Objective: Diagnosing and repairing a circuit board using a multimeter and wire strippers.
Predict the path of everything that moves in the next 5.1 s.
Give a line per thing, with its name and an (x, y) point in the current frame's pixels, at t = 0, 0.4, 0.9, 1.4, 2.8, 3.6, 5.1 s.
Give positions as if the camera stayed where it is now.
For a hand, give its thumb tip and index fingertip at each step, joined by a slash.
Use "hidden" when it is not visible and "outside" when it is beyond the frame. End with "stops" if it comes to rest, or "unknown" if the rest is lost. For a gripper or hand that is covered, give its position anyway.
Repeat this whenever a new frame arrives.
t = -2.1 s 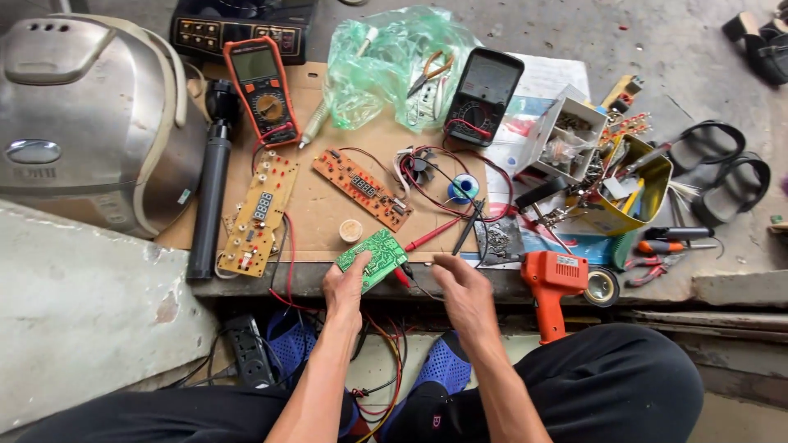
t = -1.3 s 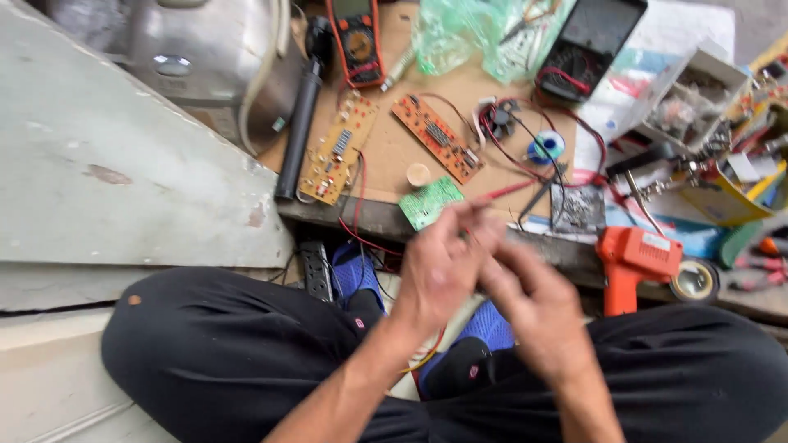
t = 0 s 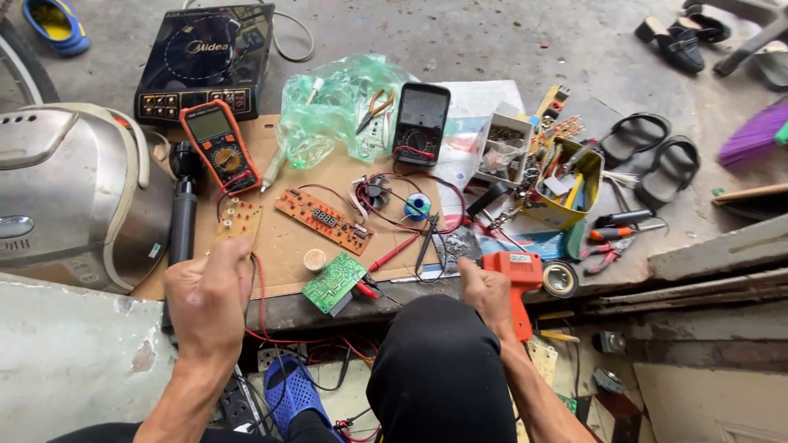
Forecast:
left hand: (244, 236)/(248, 307) (268, 261)/(264, 253) (330, 334)/(319, 290) (331, 320)/(297, 290) (315, 324)/(302, 292) (327, 311)/(292, 285) (322, 320)/(287, 291)
right hand: (458, 264)/(473, 302) (391, 305)/(392, 295) (451, 318)/(455, 288) (469, 321)/(463, 308) (350, 290)/(350, 285) (378, 274)/(375, 256) (341, 277)/(347, 262)

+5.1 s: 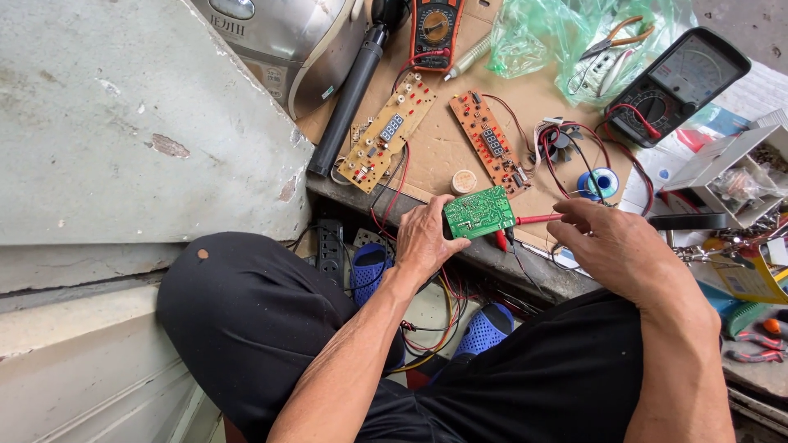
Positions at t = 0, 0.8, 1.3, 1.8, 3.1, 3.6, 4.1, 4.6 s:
green circuit board: (479, 213) (479, 229) (471, 243) (467, 249) (478, 230) (478, 220) (488, 232) (488, 232)
black analog multimeter: (675, 87) (675, 87) (667, 126) (700, 133) (677, 130) (695, 132) stops
left hand: (465, 244)/(452, 199) (472, 258)/(456, 216) (469, 261)/(441, 217) (464, 264)/(433, 220) (473, 239)/(448, 203) (475, 225)/(449, 197) (445, 265)/(425, 249) (402, 247)/(392, 243)
right hand: (559, 230)/(560, 215) (621, 216)/(621, 235) (697, 84)/(780, 105) (731, 76)/outside (680, 85)/(767, 77) (747, 191)/outside (649, 245)/(664, 224) (623, 249)/(639, 222)

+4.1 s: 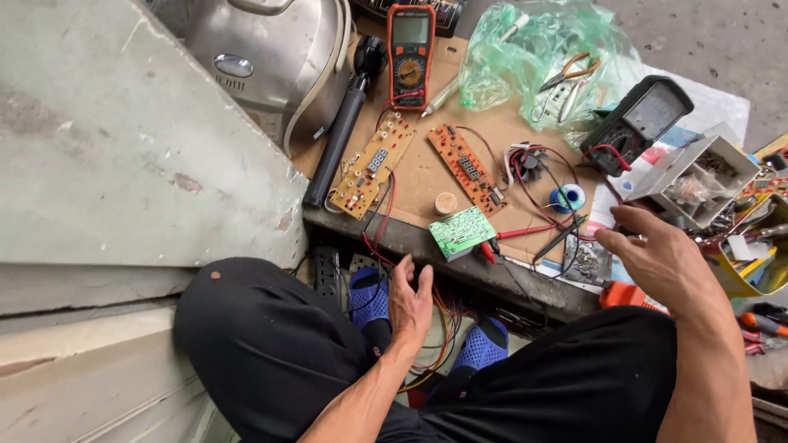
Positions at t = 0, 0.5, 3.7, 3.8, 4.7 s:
left hand: (429, 272)/(410, 259) (388, 260)/(378, 258) unknown
right hand: (602, 235)/(614, 217) (580, 240)/(593, 217) (591, 249)/(586, 245) (596, 250)/(589, 247) (683, 235)/(682, 221)

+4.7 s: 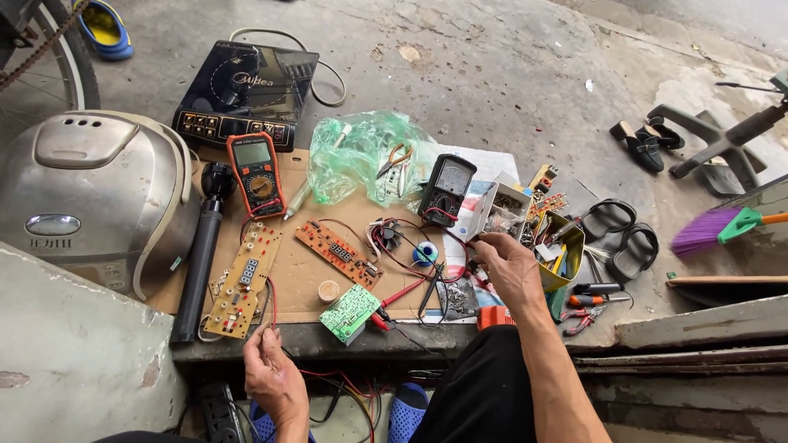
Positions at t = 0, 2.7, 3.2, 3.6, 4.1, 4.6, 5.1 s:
left hand: (268, 335)/(269, 329) (107, 269)/(135, 273) (142, 315)/(148, 315) (152, 311)/(151, 300) (251, 313)/(243, 283) (189, 258)/(190, 256) (144, 240)/(148, 251)
right hand: (480, 246)/(478, 236) outside unknown

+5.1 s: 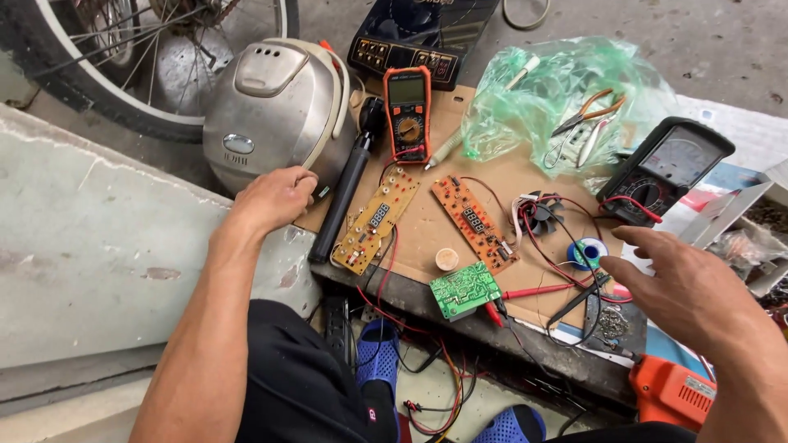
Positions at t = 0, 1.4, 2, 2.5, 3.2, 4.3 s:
black analog multimeter: (664, 172) (664, 172) (662, 181) (640, 193) (603, 122) (661, 250)
left hand: (306, 183)/(313, 190) (496, 283)/(489, 268) (657, 232)/(645, 157) (637, 214)/(604, 191) (597, 161)/(605, 144) (617, 205)/(616, 192)
right hand: (610, 266)/(631, 243) outside outside outside outside outside

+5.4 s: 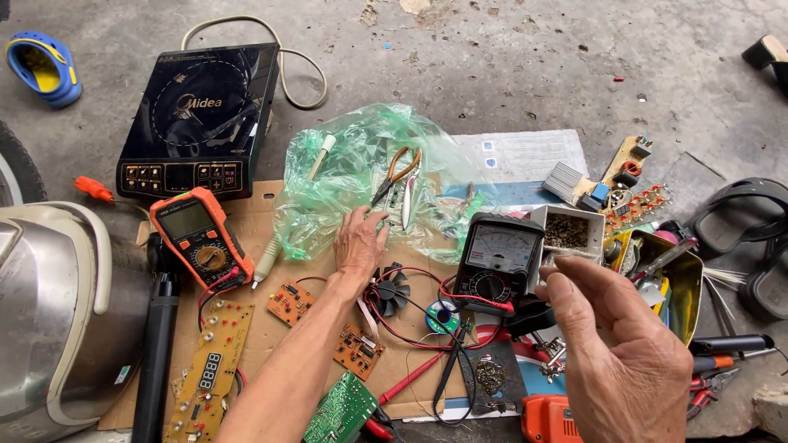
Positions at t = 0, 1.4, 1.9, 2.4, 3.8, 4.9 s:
right hand: (557, 293)/(560, 267) (375, 440)/(381, 419) outside outside outside outside

